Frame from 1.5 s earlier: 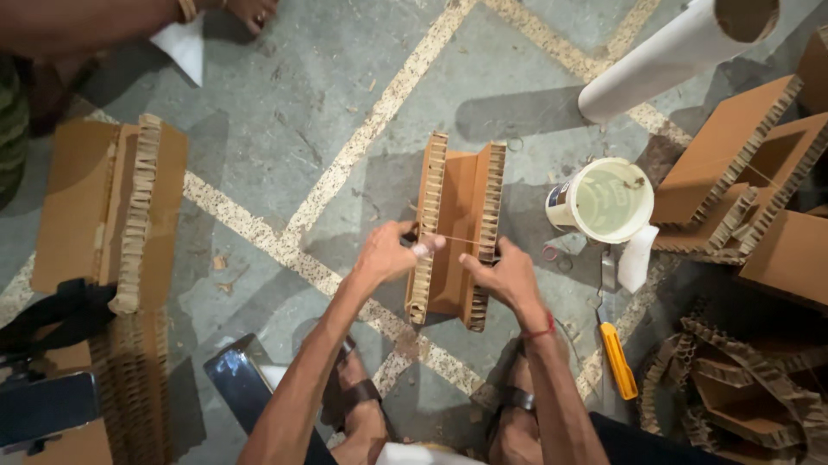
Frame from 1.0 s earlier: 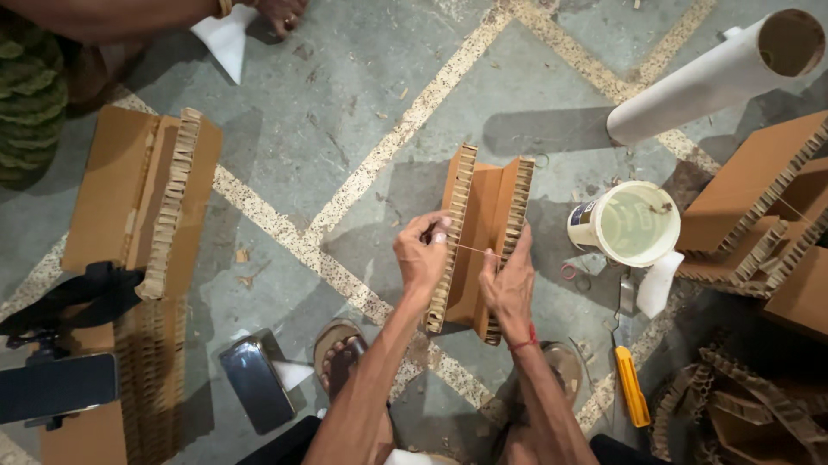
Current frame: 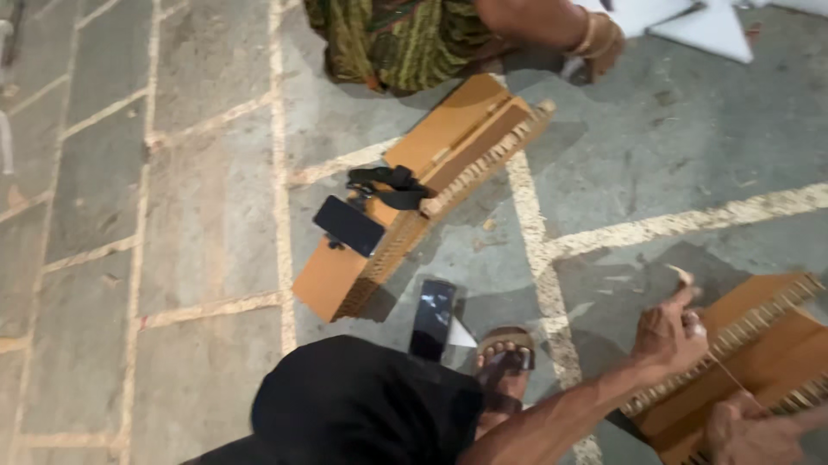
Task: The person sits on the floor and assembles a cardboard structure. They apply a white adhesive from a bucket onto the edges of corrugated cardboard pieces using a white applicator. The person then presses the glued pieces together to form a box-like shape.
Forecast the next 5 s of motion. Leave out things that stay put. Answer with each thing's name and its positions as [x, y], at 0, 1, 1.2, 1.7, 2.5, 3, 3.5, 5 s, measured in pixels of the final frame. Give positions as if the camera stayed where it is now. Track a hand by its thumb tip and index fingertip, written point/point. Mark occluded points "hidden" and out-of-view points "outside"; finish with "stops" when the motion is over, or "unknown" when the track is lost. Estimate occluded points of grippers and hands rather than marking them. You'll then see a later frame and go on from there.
U-shaped honeycomb cardboard piece: [737, 368] [759, 402] [753, 404] [748, 409] [751, 399] [749, 404] [738, 399] [749, 404]
left hand: [703, 319]/[694, 296] [728, 380]/[758, 338] [728, 380]/[759, 337] [738, 388]/[758, 343] [792, 339]/[814, 292] [793, 341]/[815, 293] [785, 341]/[804, 294] [786, 344]/[808, 298]
right hand: [745, 396]/[808, 402] [754, 420]/outside [754, 419]/outside [744, 429]/outside outside outside outside [762, 434]/outside

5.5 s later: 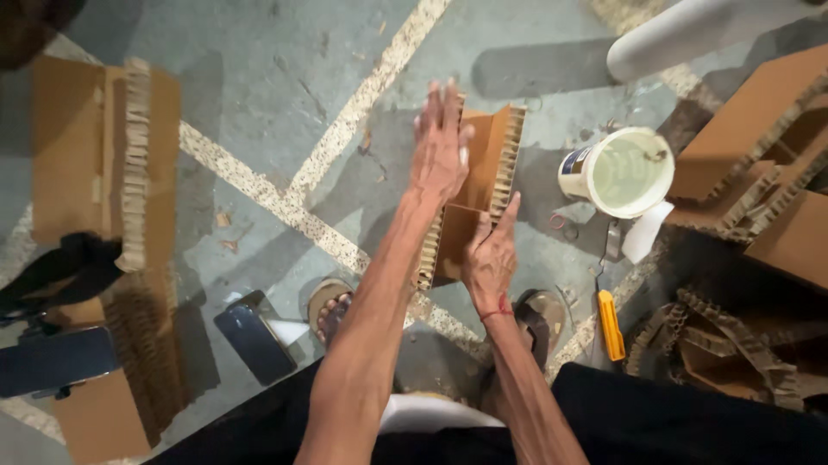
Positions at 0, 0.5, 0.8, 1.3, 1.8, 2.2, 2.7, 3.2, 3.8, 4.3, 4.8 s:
U-shaped honeycomb cardboard piece: [468, 198] [470, 189] [470, 191] [470, 189] [470, 189] [468, 193] [464, 198] [477, 208] outside hidden hidden
left hand: [470, 129]/[447, 80] [462, 224]/[442, 182] [461, 222]/[443, 181] [479, 165]/[453, 119] [483, 165]/[452, 119] [484, 133]/[459, 84] [488, 138]/[456, 84] [381, 193]/[355, 183] [364, 189]/[367, 186] [401, 180]/[386, 170] [450, 214]/[431, 195]
right hand: [484, 213]/[522, 192] [484, 213]/[522, 191] [484, 214]/[521, 192] [487, 205]/[523, 184] [486, 205]/[522, 185] [486, 211]/[519, 190] [481, 213]/[522, 190] [484, 280]/[494, 284] outside outside [714, 298]/[702, 268]

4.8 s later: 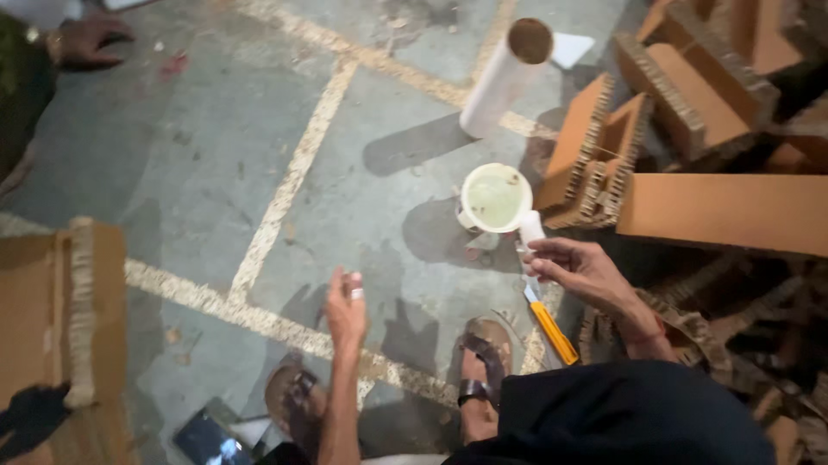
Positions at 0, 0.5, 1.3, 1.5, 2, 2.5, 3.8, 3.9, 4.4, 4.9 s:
white glue applicator: [532, 232] [532, 232] [532, 232] [532, 232] [525, 235] [542, 219] [542, 212] [542, 212] [542, 212] [551, 205]
left hand: [355, 274]/[340, 266] [384, 281]/[376, 273] [410, 285]/[405, 278] [397, 240]/[388, 235] [243, 327]/[237, 303] [246, 370]/[242, 349] [277, 356]/[288, 351] [279, 352]/[289, 346] [298, 338]/[307, 318] [301, 340]/[303, 330]
right hand: [539, 260]/[530, 244] [488, 247]/[486, 240] [480, 268]/[479, 253] [466, 258]/[467, 240] [523, 247]/[538, 226] [536, 236]/[545, 220] [584, 209]/[645, 179] [583, 204]/[640, 170] [587, 203]/[635, 168] [551, 228]/[568, 215]

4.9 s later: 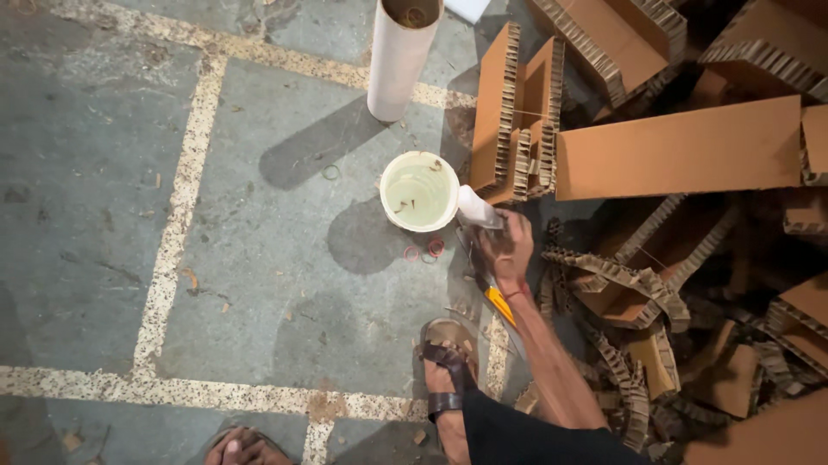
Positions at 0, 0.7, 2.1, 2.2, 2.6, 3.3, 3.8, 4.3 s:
white glue applicator: [477, 209] [478, 238] [435, 297] [451, 286] [469, 240] [480, 229] [475, 220] [468, 224]
left hand: [238, 420]/[239, 404] [232, 445]/[240, 421] [243, 457]/[250, 444] stops
right hand: [483, 231]/[498, 214] [483, 266]/[470, 251] [441, 323]/[434, 307] [455, 314]/[452, 293] [472, 266]/[480, 246] [490, 250]/[491, 226] [498, 239]/[491, 218] [504, 210]/[512, 173]

